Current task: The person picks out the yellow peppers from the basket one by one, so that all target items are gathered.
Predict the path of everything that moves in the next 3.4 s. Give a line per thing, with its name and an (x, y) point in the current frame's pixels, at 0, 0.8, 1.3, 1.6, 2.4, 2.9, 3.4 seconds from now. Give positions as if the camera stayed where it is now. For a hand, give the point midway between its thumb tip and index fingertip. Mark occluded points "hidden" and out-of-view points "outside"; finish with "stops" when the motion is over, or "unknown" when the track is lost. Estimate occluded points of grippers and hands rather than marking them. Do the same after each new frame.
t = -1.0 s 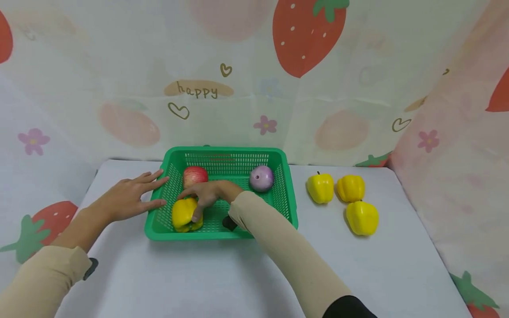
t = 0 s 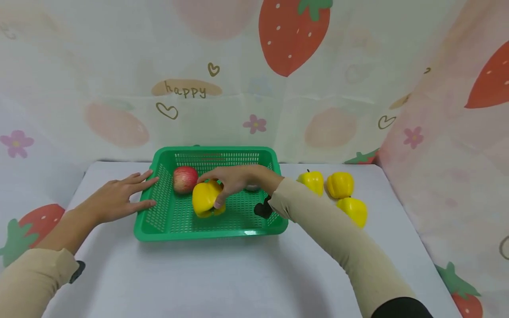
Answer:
yellow bell pepper: (208, 200) (278, 188) (306, 193) (315, 205) (318, 217) stops
right hand: (206, 193) (273, 183) (300, 189) (308, 197) (310, 209) (312, 210) (315, 208)

